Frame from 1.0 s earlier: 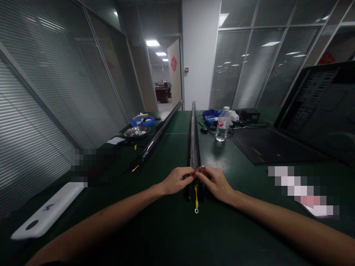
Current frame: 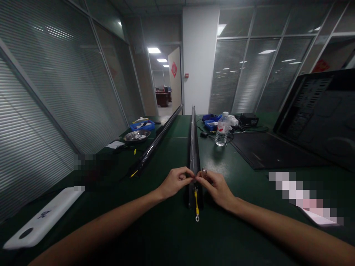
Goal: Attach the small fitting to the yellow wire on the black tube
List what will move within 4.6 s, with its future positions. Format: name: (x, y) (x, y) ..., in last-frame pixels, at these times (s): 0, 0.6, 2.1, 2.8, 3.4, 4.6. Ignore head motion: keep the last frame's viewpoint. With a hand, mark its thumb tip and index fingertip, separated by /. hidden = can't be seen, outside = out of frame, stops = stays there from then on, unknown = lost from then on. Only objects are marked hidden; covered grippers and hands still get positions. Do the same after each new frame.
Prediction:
left hand: (195, 181)/(193, 180) (194, 180)/(196, 182) (193, 182)/(198, 184) (193, 182)/(198, 184) (193, 182)/(198, 186) (193, 184)/(196, 188)

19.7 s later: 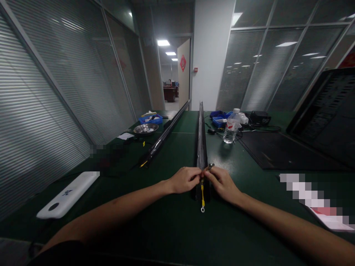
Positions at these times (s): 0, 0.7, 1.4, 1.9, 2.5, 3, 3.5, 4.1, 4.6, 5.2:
left hand: (200, 177)/(200, 182) (199, 178)/(201, 182) (200, 178)/(201, 182) (200, 178)/(200, 182) (199, 177)/(200, 182) (202, 175)/(204, 178) (204, 176)/(205, 178) (207, 181)/(207, 179) (207, 182)/(206, 180) (205, 183)/(203, 180)

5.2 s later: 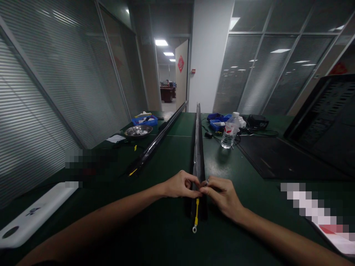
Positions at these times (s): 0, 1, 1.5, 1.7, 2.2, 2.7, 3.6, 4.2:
small metal fitting: (205, 183) (204, 173) (207, 173) (208, 174) (210, 177) (209, 183) (209, 182) (216, 177)
left hand: (202, 197)/(200, 193) (203, 191)/(202, 191) (203, 192)/(202, 190) (203, 193)/(202, 190) (204, 192)/(203, 195) (202, 195)/(200, 189) (202, 192)/(203, 191) (202, 189)/(204, 188)
right hand: (201, 188)/(202, 194) (202, 181)/(199, 184) (202, 181)/(205, 187) (202, 181)/(205, 187) (203, 186)/(202, 190) (203, 190)/(202, 195) (204, 188)/(199, 191) (205, 183)/(207, 189)

